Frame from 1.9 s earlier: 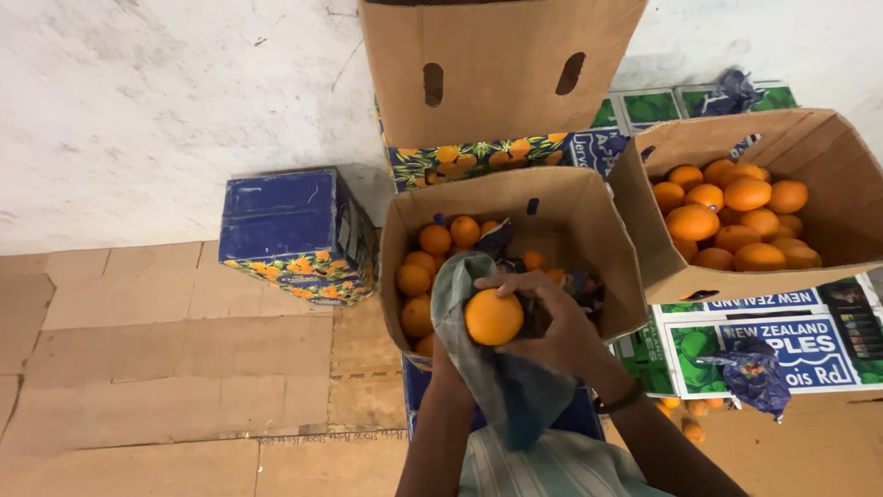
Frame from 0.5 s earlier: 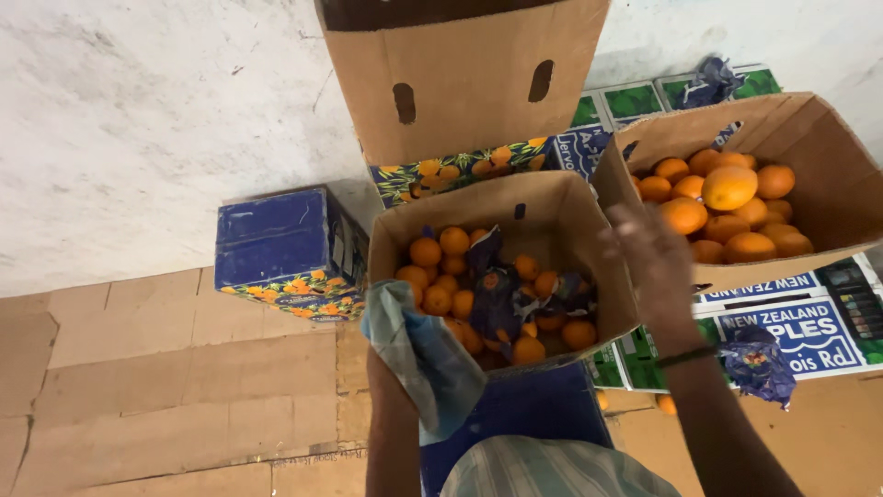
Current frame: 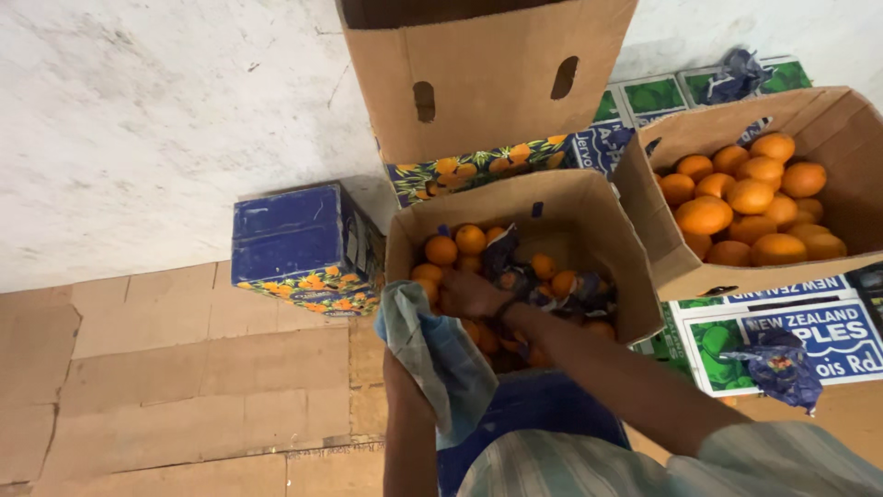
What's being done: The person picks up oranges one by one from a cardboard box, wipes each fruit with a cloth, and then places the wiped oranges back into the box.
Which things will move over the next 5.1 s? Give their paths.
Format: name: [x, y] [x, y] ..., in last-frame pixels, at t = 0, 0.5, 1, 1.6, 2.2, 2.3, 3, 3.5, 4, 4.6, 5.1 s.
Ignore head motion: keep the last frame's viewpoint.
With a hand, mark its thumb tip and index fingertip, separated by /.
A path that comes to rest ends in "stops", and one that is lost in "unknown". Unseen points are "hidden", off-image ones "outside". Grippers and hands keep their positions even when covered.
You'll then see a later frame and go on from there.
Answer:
blue-grey cloth: [439, 359] [452, 358] [515, 374] [499, 357] [515, 380] [515, 384] [487, 360] [454, 364] [451, 349] [468, 322] [481, 340]
orange: [450, 298] [473, 276] [527, 305] [515, 355] [525, 343] [526, 347] [784, 202] [844, 205] stops
orange: [542, 265] [542, 265] [542, 265] [542, 265] [542, 265] [542, 265] [542, 265] [542, 265] [542, 255] [476, 310] [497, 342]
left hand: [392, 331]/[413, 320] [406, 317]/[430, 303] [480, 313]/[503, 298] [492, 307]/[510, 310] [493, 320]/[516, 317] [493, 324]/[511, 320] [434, 305]/[464, 294] [400, 317]/[423, 304] [404, 319]/[422, 308] [458, 300]/[459, 271] [465, 311]/[488, 303]
right hand: [441, 308]/[441, 289] [470, 284]/[474, 264] [520, 344]/[533, 282] [532, 396]/[518, 328] [526, 378]/[524, 314] [532, 379]/[526, 319] [761, 227]/[718, 200] [536, 232]/[540, 217] [537, 259]/[543, 239] [486, 338]/[471, 279] [511, 386]/[497, 312]

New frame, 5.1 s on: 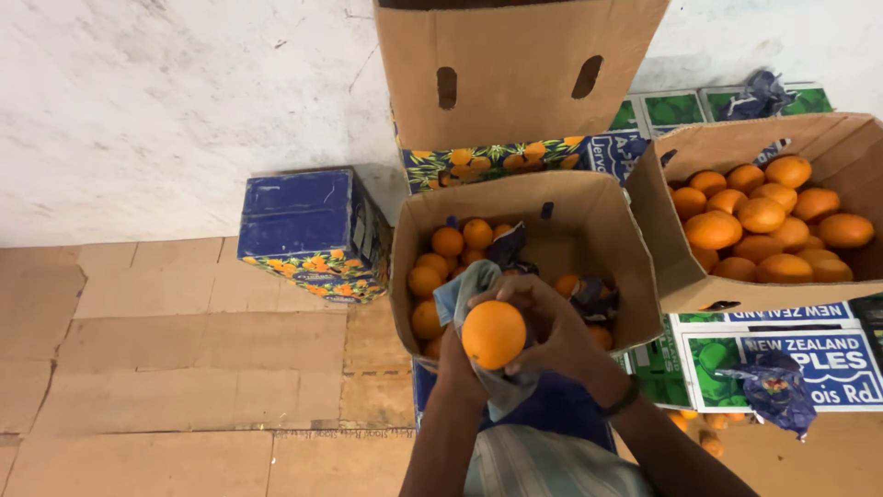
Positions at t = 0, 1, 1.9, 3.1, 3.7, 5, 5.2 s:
blue-grey cloth: [477, 331] [487, 350] [475, 345] [461, 345] [459, 337] [511, 356] [499, 361]
orange: [494, 334] [484, 332] [665, 273] [679, 177] stops
orange: hidden hidden hidden hidden [487, 271] [490, 314] [501, 326]
left hand: [465, 301]/[488, 295] [449, 296]/[478, 286] [445, 301]/[461, 301] [411, 329]/[423, 312] [393, 311]/[418, 295] [466, 294]/[490, 284] [470, 306]/[490, 298]
right hand: [505, 375]/[498, 301] [500, 359]/[494, 307] [675, 279]/[690, 241] [456, 255]/[439, 233] [487, 272]/[470, 242] [511, 318]/[505, 286] [499, 362]/[492, 302]

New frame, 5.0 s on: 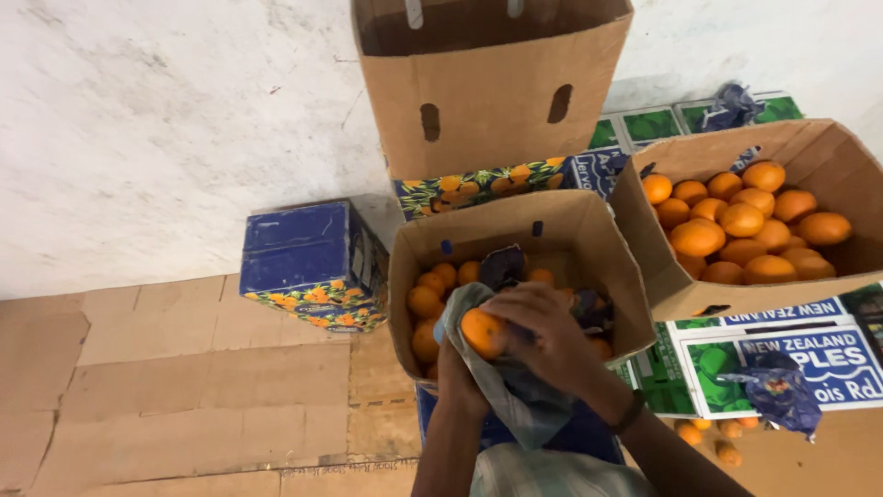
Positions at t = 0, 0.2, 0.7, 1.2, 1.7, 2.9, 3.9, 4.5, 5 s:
blue-grey cloth: [504, 370] [494, 376] [487, 348] [474, 342] [471, 344] [489, 360] [468, 348] [447, 340] [449, 337]
orange: [483, 331] [495, 342] [725, 214] [728, 239] stops
orange: [541, 277] [541, 277] [541, 277] [542, 273] [523, 253] [481, 334] [704, 175] stops
orange: hidden [560, 296] [560, 296] [560, 296] [560, 296] [560, 296] [560, 296] [552, 299] [504, 266]
left hand: [456, 313]/[478, 302] [462, 325]/[481, 315] [437, 302]/[476, 296] [447, 328]/[449, 308] [424, 332]/[439, 318] [448, 311]/[473, 306] [441, 339]/[441, 326] [434, 362]/[424, 331] [399, 335]/[434, 305]
right hand: [498, 332]/[491, 302] [491, 375]/[479, 318] [699, 226]/[663, 208] [533, 286]/[537, 268] [522, 264]/[533, 241] [495, 346]/[484, 306] [551, 263]/[544, 246] [543, 306]/[543, 292] [512, 285]/[509, 246]

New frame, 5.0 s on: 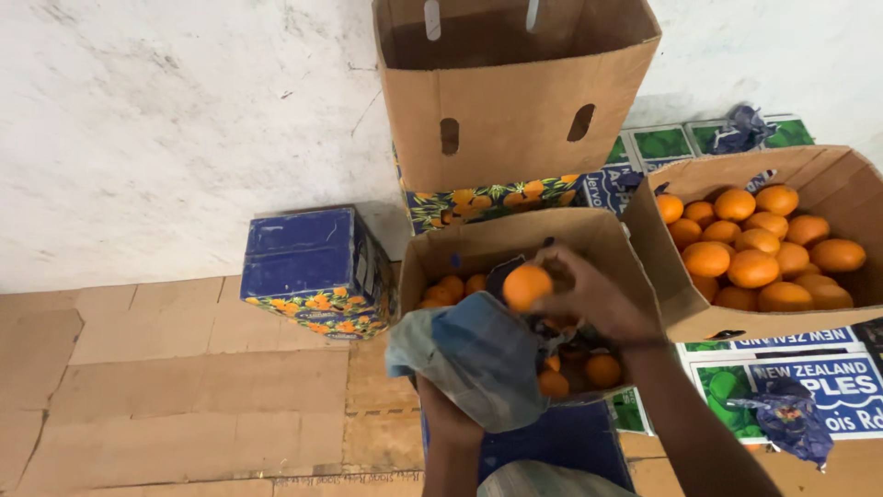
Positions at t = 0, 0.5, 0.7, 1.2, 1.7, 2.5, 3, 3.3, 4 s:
blue-grey cloth: [469, 359] [491, 360] [509, 376] [498, 358] [506, 383] [494, 365] [493, 351] [499, 349] [513, 395]
orange: [527, 287] [518, 369] [529, 368] [528, 354] [587, 342] hidden hidden hidden hidden
orange: hidden [564, 286] [564, 286] [564, 286] [564, 286] [553, 276] [549, 251] [513, 341] [515, 371]
left hand: [418, 355]/[454, 324] [484, 338]/[496, 326] [488, 333]/[507, 324] [482, 340]/[505, 327] [476, 339]/[494, 333] [456, 334]/[485, 329] [455, 321]/[482, 311] [480, 320]/[510, 309] [490, 331]/[516, 327]
right hand: [537, 308]/[533, 266] [526, 406]/[509, 343] [547, 400]/[529, 334] [528, 389]/[535, 329] [590, 364]/[597, 311] [545, 294]/[548, 279] [546, 256]/[554, 231] [532, 376]/[524, 313] [542, 400]/[516, 352]

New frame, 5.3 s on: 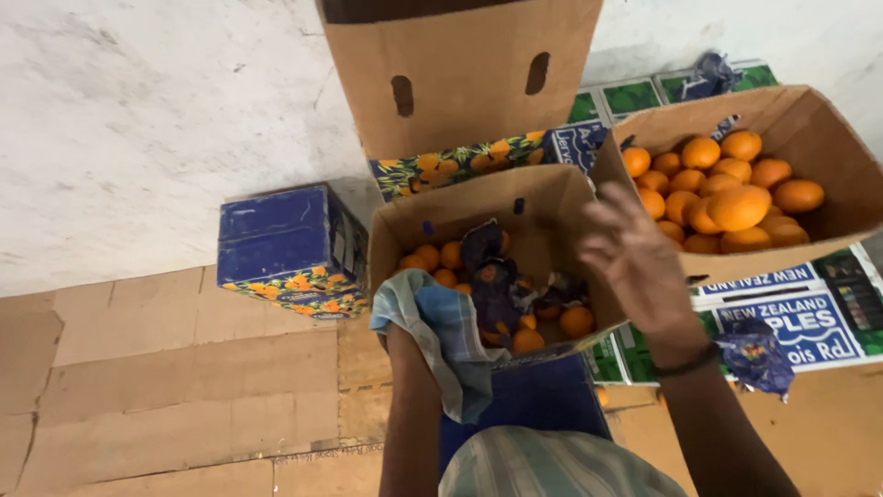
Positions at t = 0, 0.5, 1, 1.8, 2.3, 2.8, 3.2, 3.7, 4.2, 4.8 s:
blue-grey cloth: [439, 338] [425, 345] [421, 342] [470, 345] [434, 324] [427, 325] [403, 318] [431, 318] [467, 320] [452, 322]
orange: [444, 279] [443, 280] [446, 272] [490, 317] [512, 301] [822, 205] [809, 207] stops
orange: hidden hidden hidden hidden hidden hidden hidden [472, 278] [494, 301] [477, 322]
left hand: [396, 301]/[416, 289] [376, 318]/[397, 304] [369, 319]/[396, 301] [458, 305]/[474, 292] [435, 307]/[440, 283] [404, 299]/[400, 291] [358, 305]/[359, 288] [416, 290]/[431, 267] [455, 285]/[475, 275] [444, 290]/[457, 285]
right hand: [630, 240]/[610, 191] [451, 290]/[450, 276] [461, 284]/[452, 263] [494, 359]/[504, 288] [509, 330]/[522, 274] [476, 267]/[472, 238] [453, 309]/[450, 288] [468, 308]/[472, 246] [496, 334]/[487, 270] [482, 351]/[476, 288]

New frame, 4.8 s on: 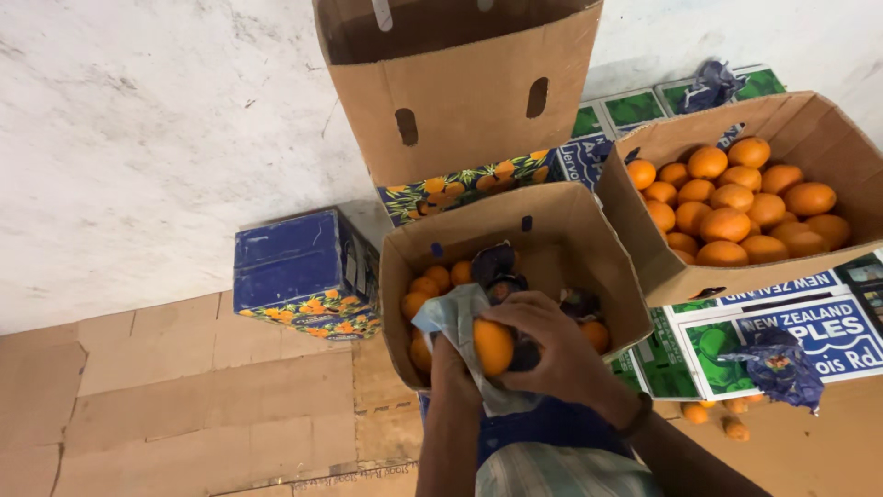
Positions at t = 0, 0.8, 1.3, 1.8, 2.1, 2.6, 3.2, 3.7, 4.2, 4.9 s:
blue-grey cloth: [466, 345] [438, 350] [447, 360] [451, 351] [476, 330] [495, 365] [478, 355] [480, 359] [477, 367] [445, 357]
orange: [491, 345] [658, 194] hidden hidden hidden hidden hidden hidden hidden hidden
orange: hidden [423, 289] [424, 301] [481, 285] [489, 326] [510, 348] [498, 347] [501, 367] [572, 296] [786, 180]
left hand: [457, 313]/[469, 308] [403, 317]/[424, 315] [404, 329]/[432, 331] [389, 334]/[427, 315] [452, 316]/[473, 300] [471, 321]/[495, 317] [463, 328]/[478, 316] [451, 331]/[470, 324] [435, 331]/[454, 334] [414, 356]/[413, 336]
right hand: [498, 376]/[489, 313] [483, 277]/[477, 263] [434, 314]/[420, 297] [492, 294]/[477, 283] [497, 358]/[484, 310] [532, 355]/[511, 311] [505, 384]/[501, 318] [517, 400]/[506, 338] [586, 309]/[575, 287] [427, 289]/[422, 265]

